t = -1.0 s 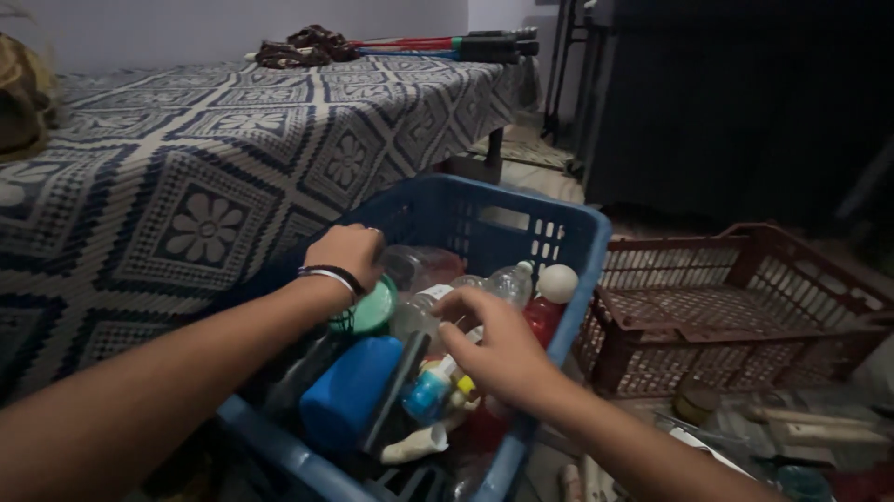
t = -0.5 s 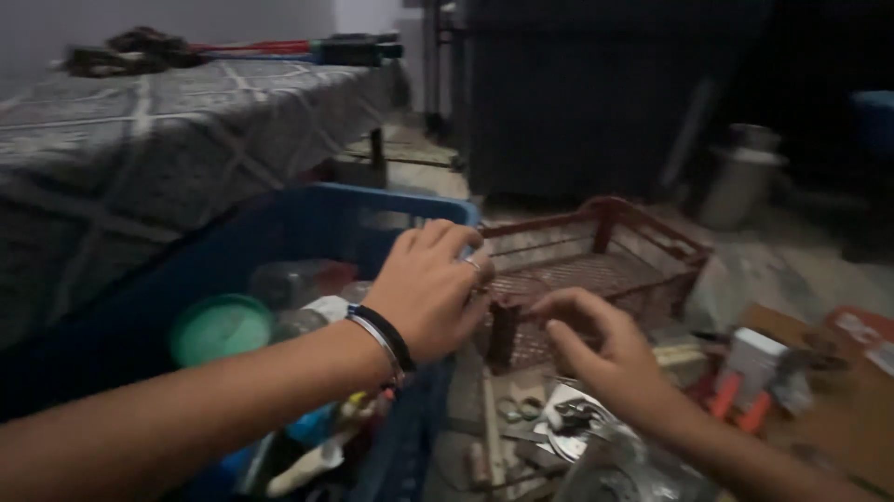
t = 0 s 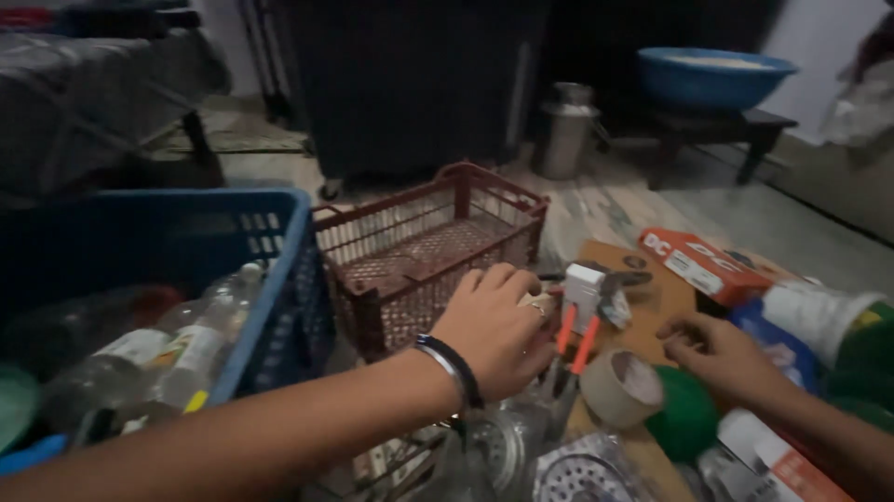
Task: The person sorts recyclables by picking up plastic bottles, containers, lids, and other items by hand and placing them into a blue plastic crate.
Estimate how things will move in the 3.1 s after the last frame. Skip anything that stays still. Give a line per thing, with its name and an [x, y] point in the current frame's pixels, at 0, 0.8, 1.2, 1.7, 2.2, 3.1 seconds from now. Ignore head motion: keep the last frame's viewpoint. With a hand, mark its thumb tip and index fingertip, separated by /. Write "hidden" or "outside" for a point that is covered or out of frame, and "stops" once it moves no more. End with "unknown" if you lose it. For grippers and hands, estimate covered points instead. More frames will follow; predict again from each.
round dark green plastic lid: [677, 414] [688, 388] [655, 282] [187, 257] outside outside
left hand: [548, 349]/[542, 324] [612, 331]/[606, 320] [575, 311]/[577, 279] [243, 204]/[259, 155] outside [119, 224]/[149, 200]
right hand: [663, 344]/[662, 339] [716, 372]/[712, 364] [699, 263]/[689, 248] [339, 202]/[343, 202] outside [265, 264]/[256, 245]

